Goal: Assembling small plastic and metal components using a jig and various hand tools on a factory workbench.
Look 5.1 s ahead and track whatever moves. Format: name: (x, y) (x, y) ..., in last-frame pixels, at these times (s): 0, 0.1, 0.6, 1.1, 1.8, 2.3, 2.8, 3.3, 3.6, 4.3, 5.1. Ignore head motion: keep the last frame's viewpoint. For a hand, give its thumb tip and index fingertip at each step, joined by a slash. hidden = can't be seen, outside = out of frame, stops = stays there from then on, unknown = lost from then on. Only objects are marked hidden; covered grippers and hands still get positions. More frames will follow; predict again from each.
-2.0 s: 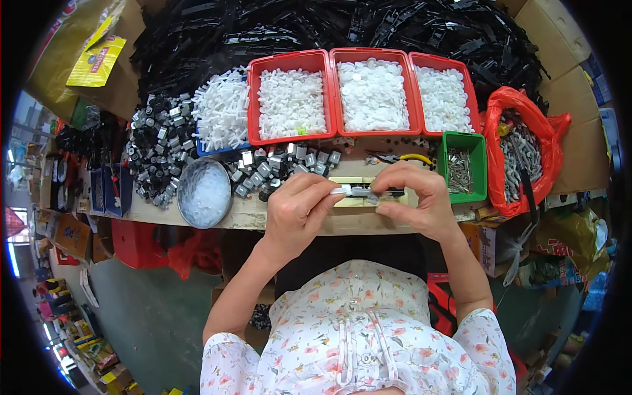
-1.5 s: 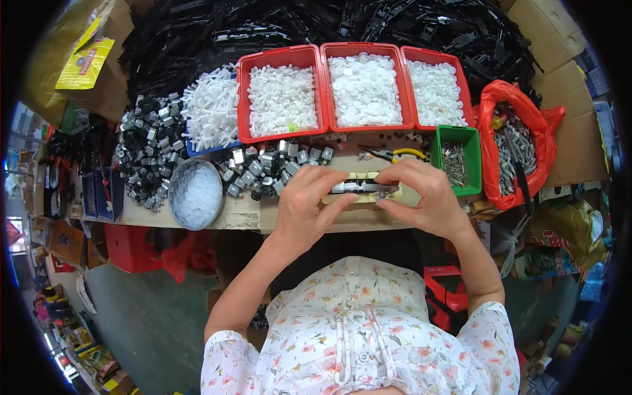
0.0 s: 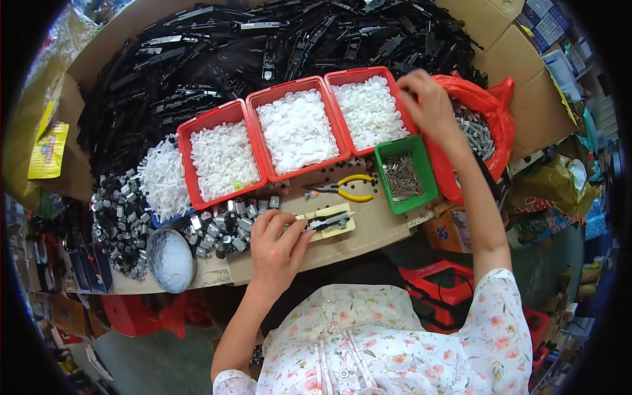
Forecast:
small yellow-headed mallet: (477, 158) (477, 158) (477, 158) (477, 158) (477, 158) (464, 146) (409, 201) (371, 226) (371, 222) (336, 227) (366, 227)
black plastic housing cover: hidden (412, 69) (340, 130) (307, 224) (316, 221) stops
left hand: (306, 233)/(303, 222) (308, 234)/(304, 224) (274, 229)/(270, 221) (254, 240)/(248, 233) (320, 239)/(316, 228) (318, 233)/(319, 224) (318, 233)/(321, 223) (323, 237)/(323, 224) (325, 238)/(323, 222) (339, 253)/(331, 230) (305, 245)/(310, 222)
right hand: (403, 94)/(403, 84) (411, 74)/(411, 65) (352, 137)/(343, 121) (321, 233)/(308, 218) (415, 157)/(414, 138) (467, 150)/(471, 141) (413, 209)/(406, 189) (384, 234)/(369, 212) (390, 234)/(375, 213) (365, 234)/(347, 217) (379, 236)/(367, 218)

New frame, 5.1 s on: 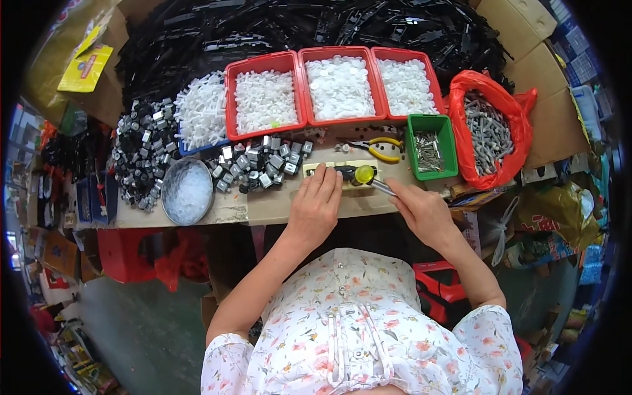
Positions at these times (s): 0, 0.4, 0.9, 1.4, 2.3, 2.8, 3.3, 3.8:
small yellow-headed mallet: (388, 191) (424, 171) (476, 130) (485, 139) stops
yellow-handled pliers: (369, 146) (369, 146) (369, 146) (374, 147) (370, 162) (355, 185) (364, 174) (376, 178)
black plastic housing with motor and gears: (343, 175) (343, 175) (344, 167) (295, 159) (307, 164) (321, 181) (323, 161) (338, 164)
black plastic housing cover: (343, 173) (345, 173) (344, 165) (297, 161) (308, 164) (321, 182) (326, 162) (340, 165)
left hand: (327, 198)/(337, 174) (329, 197)/(339, 174) (336, 180)/(343, 153) (295, 146)/(294, 140) (288, 127)/(302, 140) (309, 140)/(312, 155) (324, 130)/(324, 144) (342, 130)/(338, 141)
right hand: (399, 201)/(391, 181) (428, 180)/(429, 162) (471, 125)/(475, 116) (384, 159)/(383, 151) (360, 178)/(368, 174) (343, 202)/(367, 191) (349, 193)/(375, 184) (359, 201)/(383, 182)

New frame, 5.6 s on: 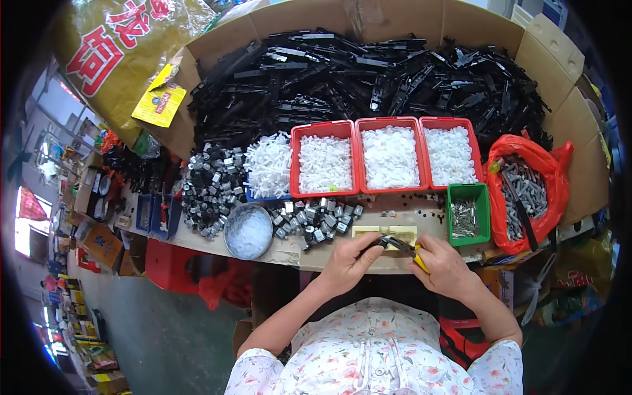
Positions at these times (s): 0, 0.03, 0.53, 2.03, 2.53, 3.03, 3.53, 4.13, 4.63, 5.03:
yellow-handled pliers: (413, 253) (414, 253) (408, 283) (417, 243) (421, 213) (417, 213) stops
black plastic housing with motor and gears: (373, 247) (373, 246) (359, 287) hidden hidden hidden hidden hidden hidden hidden
black plastic housing cover: (373, 246) (373, 245) (359, 287) hidden hidden hidden hidden hidden hidden hidden
black plastic housing half: hidden hidden hidden hidden hidden (283, 110) (350, 171) (383, 235) stops
left hand: (381, 246)/(379, 240) (382, 247)/(380, 244) (363, 276)/(376, 292) (281, 300)/(278, 291) (320, 242)/(319, 229) (289, 122)/(292, 118) (322, 181)/(332, 177) (368, 251)/(377, 238) (369, 250)/(377, 239) (344, 229)/(351, 209)
right hand: (410, 269)/(417, 257) (411, 270)/(418, 258) (401, 293)/(414, 284) (424, 249)/(421, 240) (425, 234)/(428, 219) (430, 245)/(428, 226) (398, 247)/(394, 229) (404, 248)/(395, 238) (401, 246)/(396, 238) (364, 218)/(366, 205)

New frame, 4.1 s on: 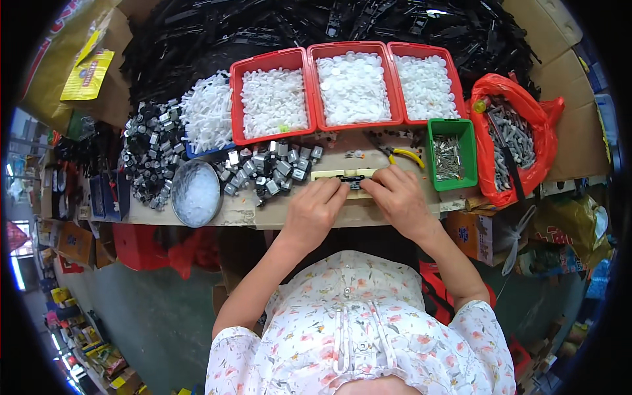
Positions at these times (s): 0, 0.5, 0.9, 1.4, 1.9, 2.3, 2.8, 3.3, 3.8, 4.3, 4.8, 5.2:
small silver motor: hidden (319, 152) (322, 152) (327, 154) (323, 174) (323, 183) stops
small white plastic gear: hidden hidden hidden hidden hidden hidden hidden hidden hidden (281, 103) (331, 155) (336, 169)
thin metal pin: hidden hidden hidden hidden hidden hidden hidden hidden hidden (445, 158) (345, 159) (339, 171)
left hand: (335, 201)/(345, 186) (337, 200)/(345, 187) (305, 176)/(311, 152) (306, 172)/(313, 141) (313, 164)/(320, 159) (308, 187)/(303, 178) (321, 196)/(322, 182) (318, 192)/(316, 174) (286, 110)/(284, 107) (281, 109)/(279, 104) (325, 150)/(327, 150) (328, 163)/(328, 163)
right hand: (377, 196)/(367, 184) (374, 194)/(367, 185) (327, 162)/(328, 146) (331, 167)/(327, 141) (332, 192)/(328, 164) (337, 190)/(334, 174) (339, 191)/(336, 176) (434, 160)/(437, 149) (450, 164)/(451, 159) (452, 160)/(456, 157) (353, 163)/(356, 162) (340, 177)/(346, 171)

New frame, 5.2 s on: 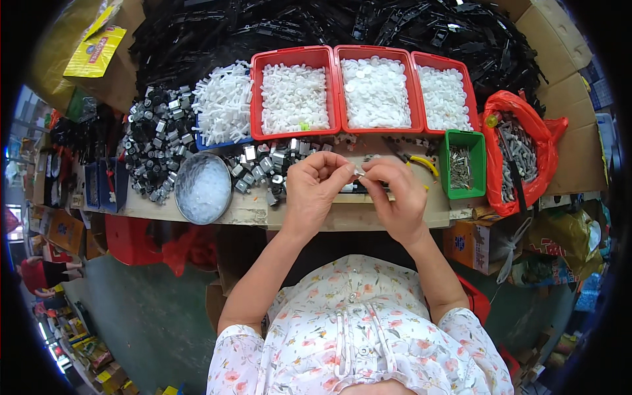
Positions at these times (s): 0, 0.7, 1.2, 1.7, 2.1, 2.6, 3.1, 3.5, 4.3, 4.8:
small white plastic gear: (357, 172) (363, 187) stops
thin metal pin: (361, 174) (363, 190) (362, 192) (362, 190) (362, 189) (361, 188) hidden hidden hidden hidden
thin metal pin: hidden hidden hidden hidden hidden hidden hidden hidden (458, 167) (429, 151)
left hand: (350, 165)/(350, 165) (363, 196)/(357, 180) (360, 201)/(356, 183) (360, 201)/(356, 181) (357, 205)/(361, 190) (357, 204)/(360, 193) (353, 195)/(354, 184) (368, 107)/(368, 104) (368, 96)/(367, 98) (385, 104)/(382, 102)
right hand: (362, 181)/(370, 174) (369, 187)/(373, 181) (370, 192)/(370, 186) (370, 188)/(372, 181) (371, 186)/(370, 180) (378, 186)/(378, 179) (464, 168)/(465, 161) (457, 169)/(458, 164) (462, 168)/(464, 166) (435, 155)/(435, 151)

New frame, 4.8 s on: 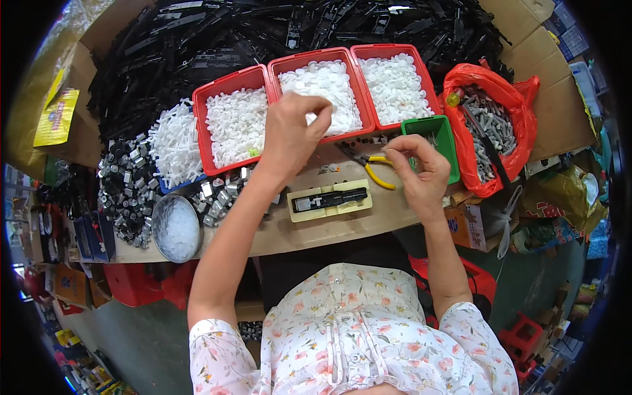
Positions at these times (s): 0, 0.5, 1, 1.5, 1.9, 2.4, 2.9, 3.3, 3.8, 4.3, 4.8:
round white plastic gear: (331, 109) (348, 157) (345, 167) (337, 186) (328, 199) (324, 200) (326, 200) (327, 200) hidden hidden hidden
thin metal pin: (384, 149) (352, 158) (342, 163) (338, 183) (329, 198) (325, 200) hidden hidden hidden hidden hidden
left hand: (326, 111)/(324, 109) (342, 155)/(345, 153) (336, 175)/(336, 165) (338, 197)/(332, 175) (322, 212)/(311, 192) (327, 225)/(325, 210) (314, 227)/(326, 209) (318, 223)/(324, 205) (321, 231)/(320, 214) (330, 205)/(333, 186) (391, 83)/(387, 81)
right hand: (391, 152)/(391, 147) (356, 161)/(359, 154) (355, 170)/(355, 161) (347, 186)/(348, 181) (342, 198)/(340, 193) (339, 203)/(337, 196) (337, 205)/(335, 197) (337, 202)/(335, 193) (345, 216)/(332, 204) (419, 153)/(416, 142) (429, 155)/(428, 150)

